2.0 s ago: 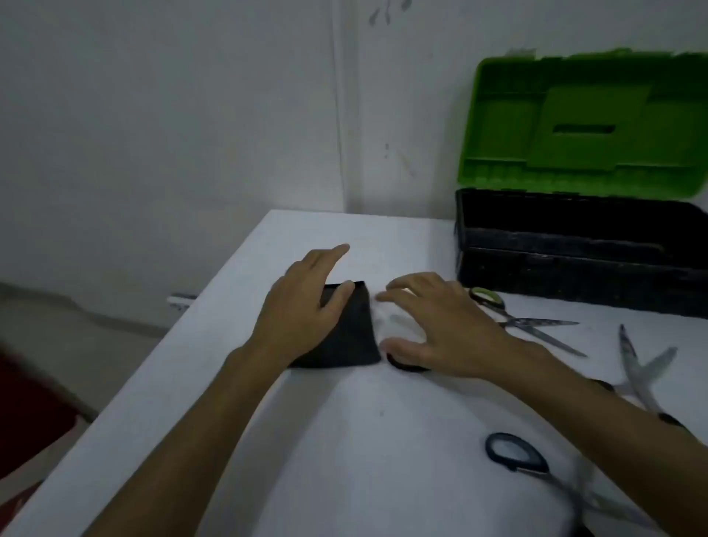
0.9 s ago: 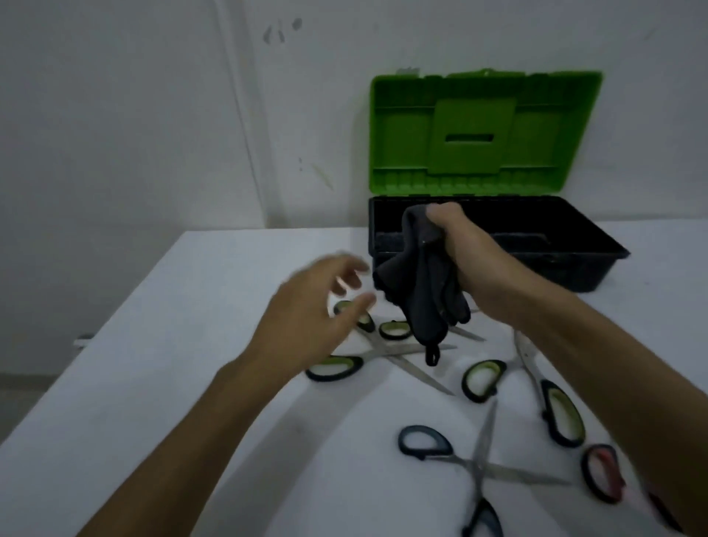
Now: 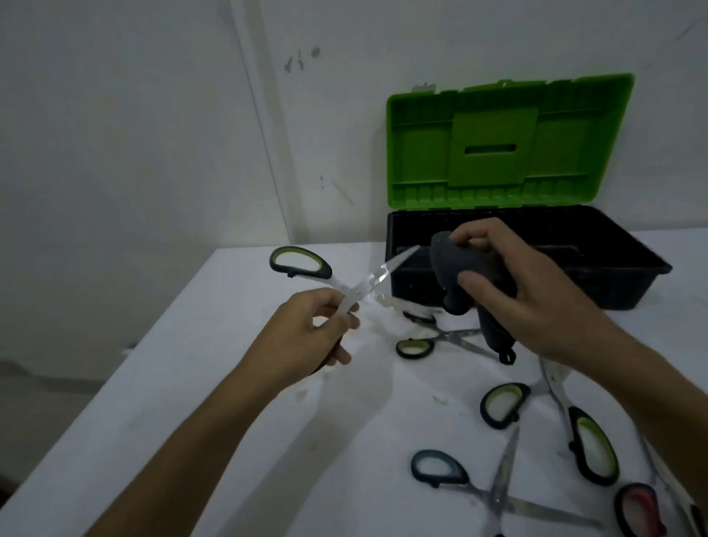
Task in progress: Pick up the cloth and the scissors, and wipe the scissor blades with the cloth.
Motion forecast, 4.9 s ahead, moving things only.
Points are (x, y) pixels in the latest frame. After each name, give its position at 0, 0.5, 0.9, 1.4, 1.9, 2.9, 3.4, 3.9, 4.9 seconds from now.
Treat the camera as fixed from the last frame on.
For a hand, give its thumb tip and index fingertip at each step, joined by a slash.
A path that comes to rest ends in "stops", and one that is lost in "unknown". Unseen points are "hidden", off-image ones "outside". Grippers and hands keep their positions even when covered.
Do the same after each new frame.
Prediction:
dark gray cloth: (470, 282) (494, 216) (483, 216) (495, 212) (479, 207) (550, 210) (516, 210) (522, 211) (511, 203)
medium black-and-green scissors: (356, 295) (507, 167) (482, 162) (465, 184) (441, 180) (441, 191) (463, 196) (460, 194) (489, 206)
left hand: (348, 308)/(359, 311) (458, 216)/(467, 223) (451, 211)/(452, 215) (432, 200)/(435, 198) (409, 196)/(409, 189) (409, 211)/(411, 208) (425, 212)/(426, 208) (420, 209)/(420, 206) (439, 224)/(442, 226)
right hand: (459, 271)/(448, 246) (488, 226)/(491, 185) (482, 225)/(482, 190) (492, 225)/(491, 190) (474, 225)/(470, 190) (545, 218)/(529, 182) (508, 223)/(495, 182) (511, 223)/(498, 184) (504, 211)/(496, 177)

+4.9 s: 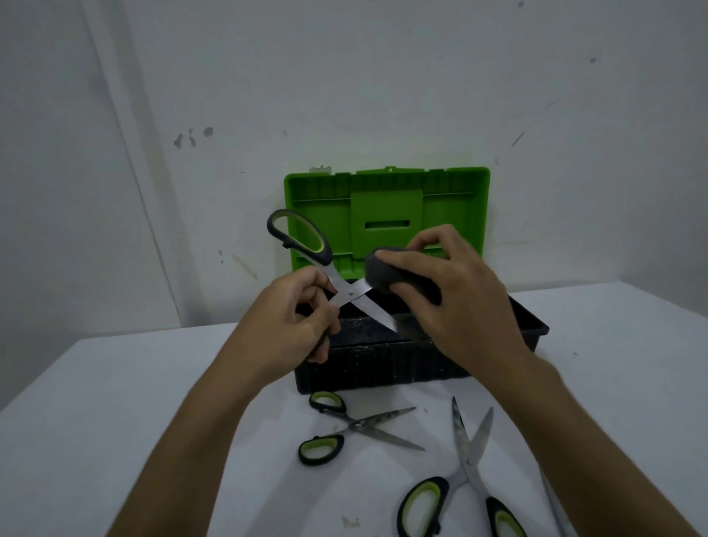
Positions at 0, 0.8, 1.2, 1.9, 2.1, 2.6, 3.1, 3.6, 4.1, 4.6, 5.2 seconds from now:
dark gray cloth: (398, 277) (450, 243) (402, 277) (388, 283) (397, 278) (419, 321) (407, 325) (409, 326) (401, 307) (386, 292) (418, 263)
left hand: (332, 300)/(333, 303) (338, 298)/(335, 294) (353, 298)/(329, 286) (372, 300)/(344, 307) (371, 306)/(344, 317) (371, 309)/(345, 310) (369, 309)/(349, 307) (368, 303)/(343, 306) (365, 305)/(341, 305) (363, 304)/(342, 315) (367, 311)/(348, 320)
right hand: (394, 284)/(383, 250) (434, 247)/(433, 200) (392, 289)/(388, 243) (387, 291)/(376, 256) (398, 283)/(388, 254) (396, 277)/(391, 271) (392, 281)/(377, 263) (387, 284)/(369, 262) (389, 290)/(370, 271) (382, 298)/(372, 268) (413, 271)/(411, 243)

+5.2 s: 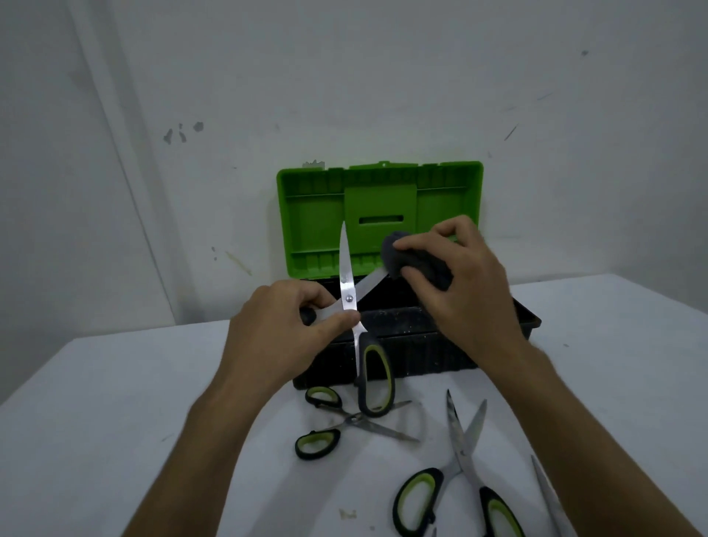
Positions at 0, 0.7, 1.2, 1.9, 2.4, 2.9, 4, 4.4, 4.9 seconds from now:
dark gray cloth: (412, 259) (422, 263) (421, 266) (430, 259) (405, 267) (408, 256) (444, 251) (414, 261) (416, 262)
medium black-and-green scissors: (348, 298) (382, 328) (381, 331) (369, 314) (352, 299) (360, 318) (364, 321) (345, 296) (350, 303)
left hand: (362, 307)/(342, 316) (398, 347)/(341, 300) (397, 350)/(341, 303) (385, 328)/(357, 303) (367, 307)/(344, 314) (374, 327)/(348, 325) (370, 323)/(352, 320) (354, 301)/(336, 312) (360, 308)/(341, 315)
right hand: (407, 267)/(405, 239) (416, 265)/(411, 242) (413, 265)/(407, 241) (421, 263)/(418, 236) (403, 276)/(397, 253) (400, 265)/(398, 234) (436, 246)/(426, 221) (408, 265)/(400, 235) (413, 264)/(404, 237)

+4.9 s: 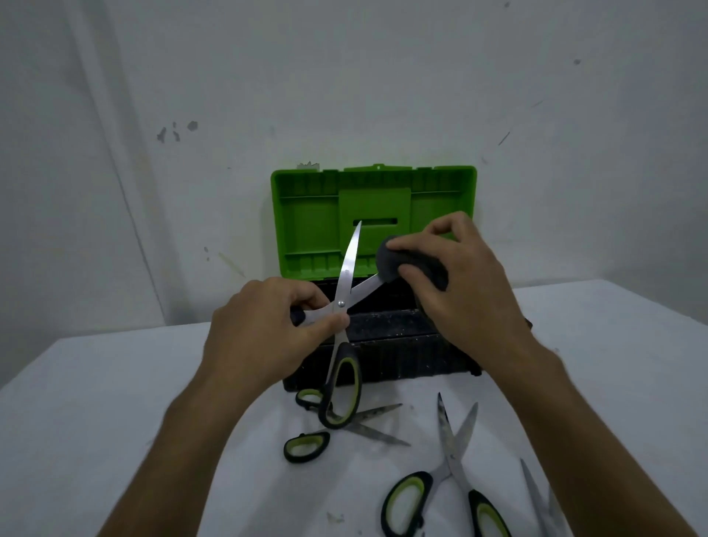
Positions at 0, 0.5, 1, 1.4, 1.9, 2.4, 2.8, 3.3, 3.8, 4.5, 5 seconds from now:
dark gray cloth: (407, 264) (416, 259) (388, 270) (370, 282) (373, 278) (374, 277) (393, 255) (405, 247) (394, 253) (240, 512) (240, 512)
medium black-and-green scissors: (341, 304) (336, 302) (330, 297) (333, 298) (333, 302) (340, 298) (343, 295) (338, 292) (309, 270) (245, 311) (338, 290)
left hand: (350, 309)/(331, 317) (347, 307)/(328, 312) (342, 300)/(316, 312) (347, 301)/(324, 314) (342, 289)/(318, 321) (341, 286)/(326, 315) (346, 283)/(330, 315) (347, 302)/(347, 274) (229, 258)/(305, 267) (277, 356)/(229, 281) (330, 318)/(313, 288)
right hand: (404, 266)/(395, 239) (413, 259)/(402, 232) (382, 274)/(377, 247) (364, 290)/(356, 259) (366, 280)/(363, 251) (369, 281)/(364, 254) (383, 262)/(384, 236) (393, 245)/(397, 220) (383, 262)/(389, 233) (256, 338)/(236, 343) (357, 297)/(351, 295)

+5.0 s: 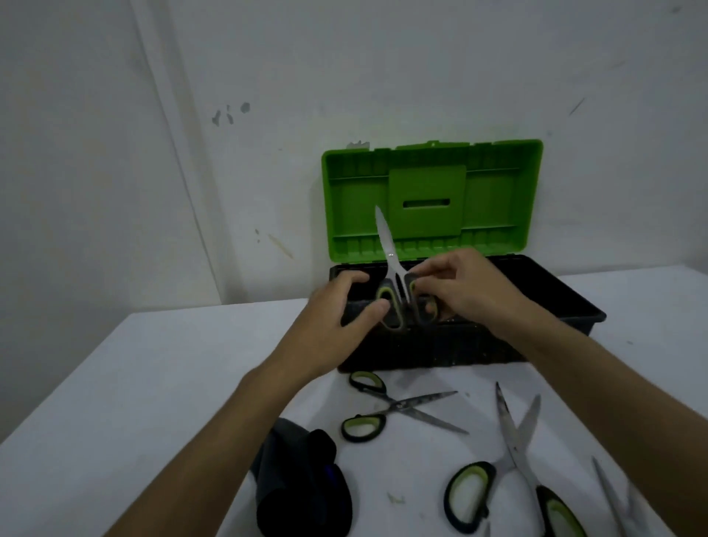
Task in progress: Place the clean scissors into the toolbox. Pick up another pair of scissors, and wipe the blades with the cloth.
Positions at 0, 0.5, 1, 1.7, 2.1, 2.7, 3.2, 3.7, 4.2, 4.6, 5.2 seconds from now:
dark gray cloth: (303, 485) (303, 485) (303, 485) (303, 485) (303, 485) (295, 478) (422, 263) (411, 273) (391, 281) (404, 281) (470, 259)
medium black-and-green scissors: (396, 275) (399, 306) (403, 323) hidden hidden hidden hidden hidden hidden hidden hidden
small black-and-green scissors: (396, 406) (396, 406) (396, 406) (388, 411) (337, 364) (202, 368) (319, 289) (382, 290) (360, 301) (379, 301) (381, 297)
left hand: (389, 303)/(369, 272) (365, 312)/(357, 300) (365, 369)/(388, 352) (379, 398)/(383, 389) (326, 362)/(325, 362) (203, 376)/(204, 392) (318, 294)/(318, 313) (381, 283)/(372, 308) (359, 284)/(349, 307) (372, 281)/(367, 299) (389, 290)/(376, 312)
right hand: (414, 282)/(407, 280) (417, 300)/(409, 301) (430, 283)/(431, 289) (429, 364)/(431, 371) (430, 314)/(423, 327) (259, 478)/(259, 407) (422, 270)/(431, 207) (406, 282)/(403, 237) (411, 286)/(370, 255) (422, 293)/(379, 251) (474, 240)/(466, 198)

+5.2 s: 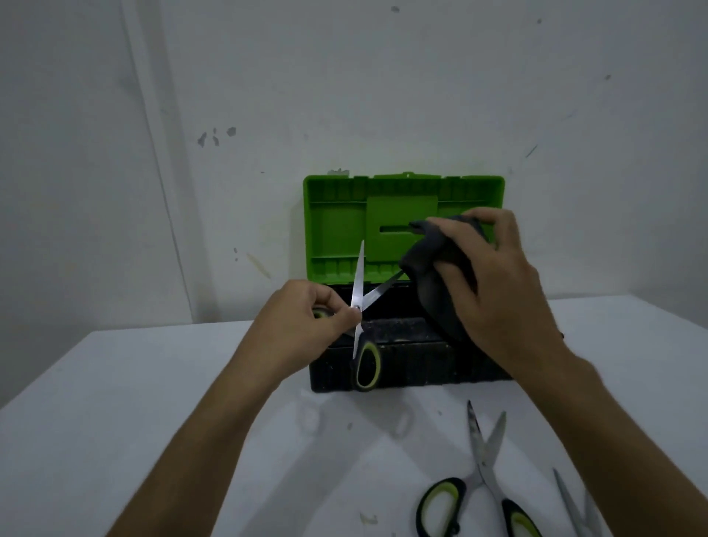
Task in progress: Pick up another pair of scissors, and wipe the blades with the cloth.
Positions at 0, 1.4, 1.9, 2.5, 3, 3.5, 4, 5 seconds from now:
dark gray cloth: (440, 277) (417, 305) (478, 270) (403, 308) (407, 311) (415, 316) (429, 303) (402, 317)
small black-and-green scissors: (357, 309) (378, 315) (345, 304) (349, 280) (327, 269) (327, 279) (343, 289) (348, 292)
left hand: (365, 304)/(352, 325) (380, 314)/(370, 330) (344, 291)/(334, 302) (342, 281)/(344, 289) (319, 271)/(327, 276) (318, 279)/(327, 286) (334, 287)/(337, 296) (337, 290)/(339, 301)
right hand: (443, 259)/(436, 221) (398, 283)/(393, 255) (467, 233)/(460, 215) (394, 304)/(390, 281) (393, 301)/(384, 280) (399, 304)/(391, 285) (414, 282)/(410, 258) (390, 295)/(380, 272)

